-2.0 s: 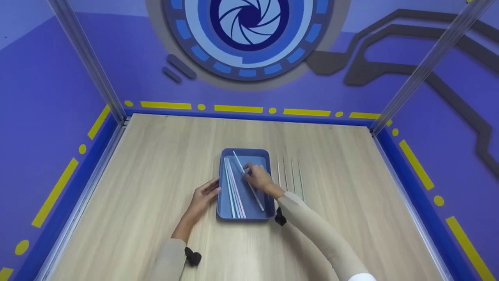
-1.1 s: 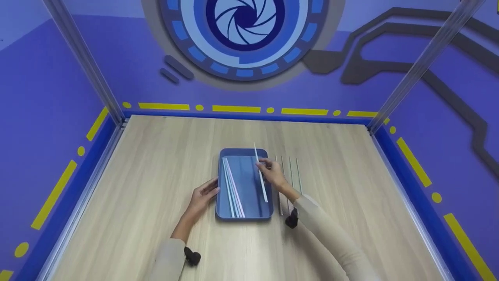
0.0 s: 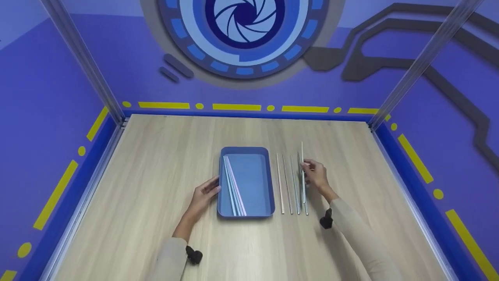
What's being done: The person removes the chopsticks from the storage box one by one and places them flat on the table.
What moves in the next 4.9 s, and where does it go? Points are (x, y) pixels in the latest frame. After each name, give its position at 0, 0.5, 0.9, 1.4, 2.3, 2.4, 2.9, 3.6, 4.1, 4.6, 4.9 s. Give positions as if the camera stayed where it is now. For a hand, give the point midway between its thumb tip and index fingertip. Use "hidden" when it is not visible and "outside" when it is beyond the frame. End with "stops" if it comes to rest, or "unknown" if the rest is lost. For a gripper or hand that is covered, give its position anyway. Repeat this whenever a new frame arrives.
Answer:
pale green chopstick: (303, 173) (309, 180) stops
pink chopstick: (237, 186) (237, 186) (237, 186) (237, 186) (237, 186) (237, 186) (237, 186) (237, 185) (246, 179) (249, 172) (253, 171)
right hand: (304, 165) (310, 172) (308, 175) (310, 175) (272, 162) (264, 163) (242, 179) (238, 180) (246, 177) (248, 170) (251, 168)

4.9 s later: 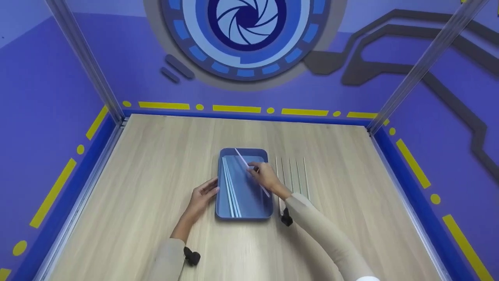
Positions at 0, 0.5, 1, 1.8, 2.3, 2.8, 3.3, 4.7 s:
pink chopstick: (252, 173) (256, 171) (263, 171) (280, 168) (297, 170) (310, 174) (318, 179) (316, 186)
right hand: (250, 169) (254, 169) (261, 168) (279, 166) (297, 166) (311, 171) (319, 176) (318, 181)

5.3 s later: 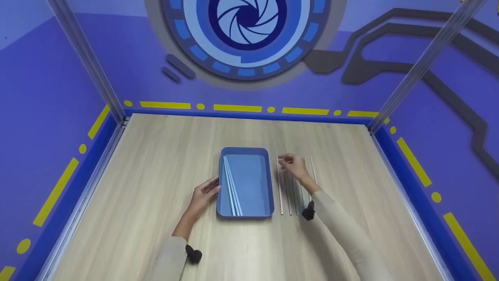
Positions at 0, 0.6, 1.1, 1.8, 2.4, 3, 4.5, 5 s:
light blue chopstick: (234, 187) (234, 187) (234, 186) (241, 185) (247, 180) (259, 177) (313, 186) (327, 185)
right hand: (282, 163) (243, 175) (234, 178) (241, 183) (248, 172) (260, 168) (314, 176) (326, 177)

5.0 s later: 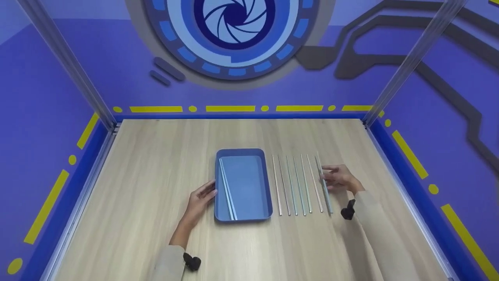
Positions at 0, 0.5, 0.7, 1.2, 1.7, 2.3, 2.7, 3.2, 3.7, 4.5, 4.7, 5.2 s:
light blue chopstick: (228, 189) (228, 189) (228, 189) (228, 189) (228, 189) (228, 189) (228, 189) (229, 189) (235, 187) (241, 184) (242, 181) (250, 178)
right hand: (323, 175) (323, 178) (323, 177) (324, 177) (301, 171) (261, 174) (242, 182) (231, 183) (234, 182) (241, 179) (242, 178) (250, 172)

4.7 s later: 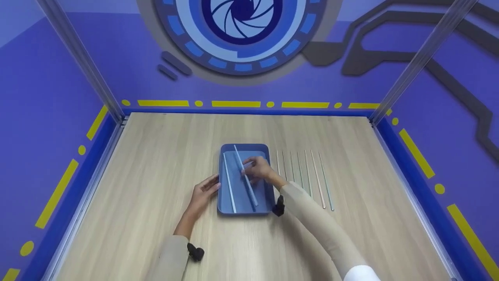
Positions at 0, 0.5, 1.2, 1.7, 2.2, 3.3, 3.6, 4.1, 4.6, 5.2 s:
light blue chopstick: (246, 176) (254, 173) (273, 168) (297, 167) (317, 170) (334, 182) stops
right hand: (246, 172) (254, 167) (273, 163) (298, 161) (317, 165) (334, 176) (334, 175) (335, 174) (309, 165) (253, 167)

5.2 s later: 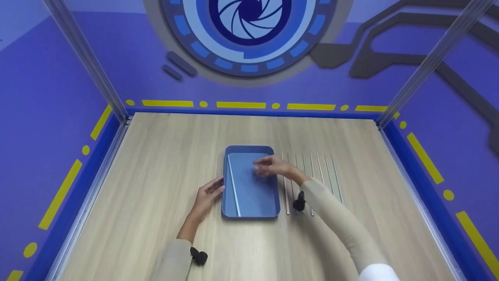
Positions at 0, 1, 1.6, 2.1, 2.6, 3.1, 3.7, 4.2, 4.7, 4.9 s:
pale green chopstick: (234, 186) (229, 184) (241, 186) (245, 187) (249, 184) (253, 183) (262, 178) (273, 175) (300, 173) (312, 175)
right hand: (259, 170) (232, 178) (240, 180) (242, 181) (246, 178) (250, 176) (261, 170) (272, 166) (299, 164) (311, 166)

